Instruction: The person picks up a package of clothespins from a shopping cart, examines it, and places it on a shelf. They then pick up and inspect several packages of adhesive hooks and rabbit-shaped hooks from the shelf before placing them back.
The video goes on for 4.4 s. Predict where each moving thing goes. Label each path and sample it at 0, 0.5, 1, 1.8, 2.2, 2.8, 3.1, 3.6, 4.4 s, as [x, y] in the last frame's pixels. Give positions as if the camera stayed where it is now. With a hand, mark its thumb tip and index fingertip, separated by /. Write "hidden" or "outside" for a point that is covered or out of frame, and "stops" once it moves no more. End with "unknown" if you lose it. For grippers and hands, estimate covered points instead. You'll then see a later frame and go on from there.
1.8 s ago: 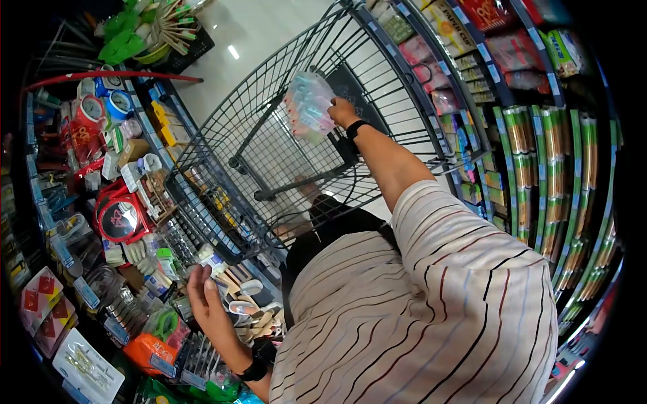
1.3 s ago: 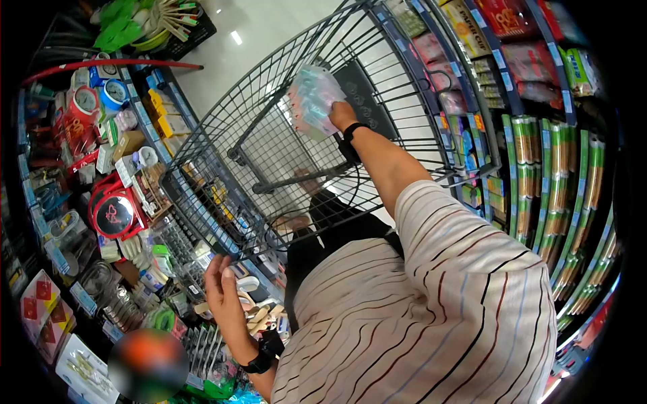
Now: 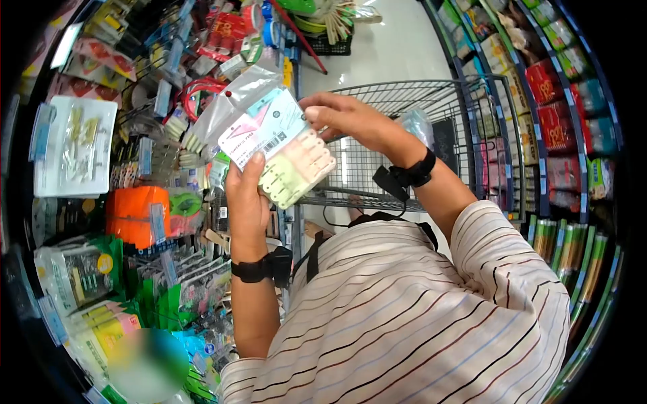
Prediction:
pack of pastel clothespins: [271, 141] [213, 159] [97, 234] hidden hidden hidden hidden hidden hidden
left hand: [257, 154]/[257, 138] [189, 193]/[173, 180] [130, 219]/[132, 186] unknown
right hand: [311, 109]/[299, 109] [235, 127]/[238, 122] [177, 231]/[150, 210] unknown

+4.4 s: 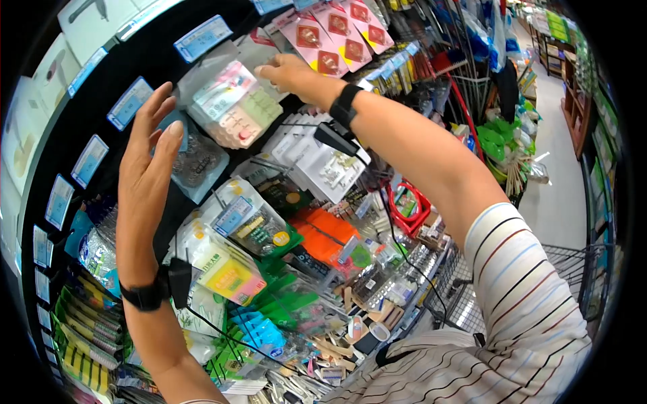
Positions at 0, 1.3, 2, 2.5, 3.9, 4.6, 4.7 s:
pack of pastel clothespins: hidden [530, 298] [527, 301] [519, 282] [449, 236] [400, 210] [396, 215]
left hand: [175, 126]/[166, 89] [497, 282]/[491, 278] [495, 285]/[490, 283] [501, 284]/[498, 270] [422, 237]/[423, 230] [400, 235]/[400, 220] [389, 233]/[391, 219]
right hand: [253, 73]/[264, 72] [547, 299]/[550, 296] [536, 305]/[535, 307] [541, 274]/[538, 279] [472, 228]/[463, 229] [411, 256]/[411, 234] [409, 259]/[408, 239]

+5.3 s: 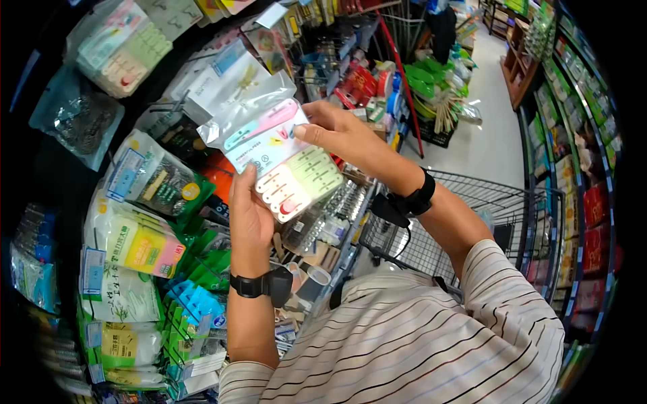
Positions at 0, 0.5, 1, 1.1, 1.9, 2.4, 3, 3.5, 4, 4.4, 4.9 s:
pack of pastel clothespins: [278, 151] [243, 119] [204, 44] [189, 42] [138, 29] [131, 47] [126, 44] hidden hidden hidden hidden
left hand: [246, 166]/[258, 148] [178, 135]/[190, 117] [85, 17]/[94, 7] [83, 7]/outside unknown
right hand: [299, 130]/[299, 116] [254, 85]/[250, 85] outside outside outside [124, 3]/[130, 5] [130, 16]/[153, 4] [417, 135]/[410, 140] [489, 230]/[488, 229] [488, 225]/[492, 222] [478, 230]/[477, 234]

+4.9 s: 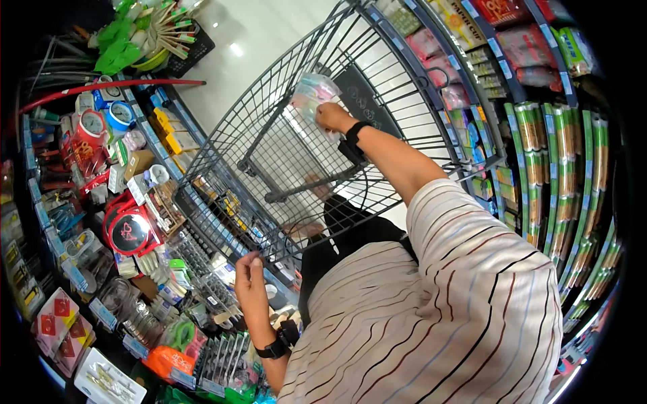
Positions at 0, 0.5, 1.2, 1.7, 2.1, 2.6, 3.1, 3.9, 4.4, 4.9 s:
pack of pastel clothespins: [316, 99] [248, 290] outside outside hidden hidden hidden hidden hidden hidden
left hand: [256, 261]/[257, 254] [270, 252]/[229, 235] [174, 363]/[158, 341] outside/[165, 384] outside outside unknown
right hand: [318, 117]/[320, 121] [250, 222]/[259, 224] [184, 368]/[174, 340] outside outside unknown

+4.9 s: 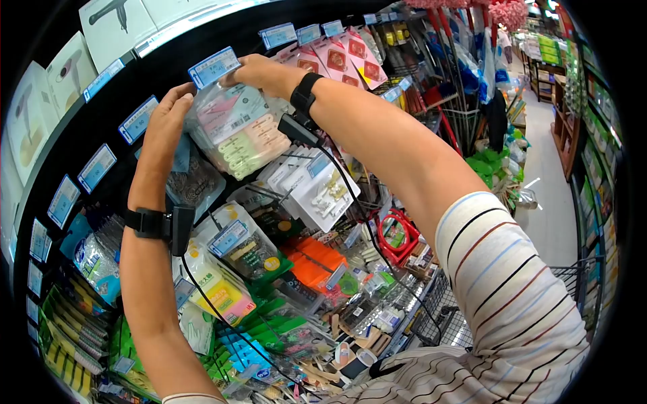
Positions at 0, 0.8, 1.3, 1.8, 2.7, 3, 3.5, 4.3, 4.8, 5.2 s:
pack of pastel clothespins: hidden hidden hidden hidden [523, 311] [522, 313] [524, 310] [539, 260] [536, 240] [520, 225]
gray wire shopping cart: [475, 311] [475, 311] [475, 311] [475, 311] [475, 311] [475, 311] [475, 311] [539, 257] [522, 248] [521, 235]
left hand: [189, 93]/[195, 86] [244, 134]/[242, 112] [246, 131]/[240, 109] [439, 242]/[436, 223] [465, 318]/[459, 314] [459, 323]/[452, 320] [448, 328]/[442, 324] [468, 322]/[472, 306] [482, 299]/[478, 297] [490, 280]/[486, 279]
right hand: [219, 82]/[217, 79] [252, 89]/[266, 65] [375, 113]/[376, 102] [546, 209]/[543, 211] [534, 306]/[538, 301] [537, 307]/[537, 307] [533, 307]/[533, 307] [550, 255]/[549, 259] [550, 230]/[549, 234] [533, 211]/[532, 214]

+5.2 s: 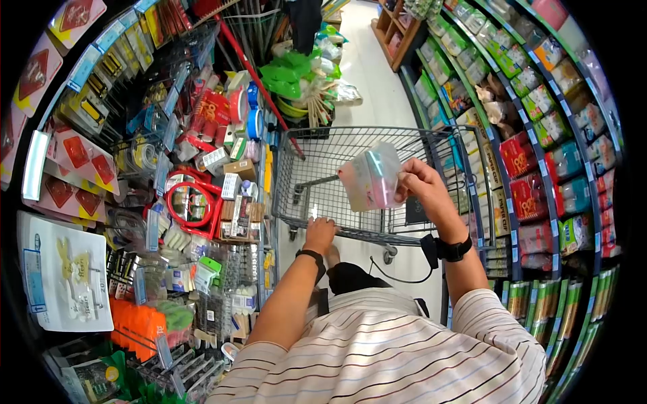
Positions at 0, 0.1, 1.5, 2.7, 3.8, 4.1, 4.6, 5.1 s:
pack of pastel clothespins: [372, 178] [368, 173] [44, 242] hidden hidden hidden hidden hidden
gray wire shopping cart: [374, 185] [374, 184] [343, 262] stops
left hand: [338, 229]/[332, 226] [336, 226]/[331, 222] [27, 280]/[20, 247] unknown
right hand: [403, 174]/[400, 177] [396, 170]/[395, 172] [27, 163]/[40, 144] unknown

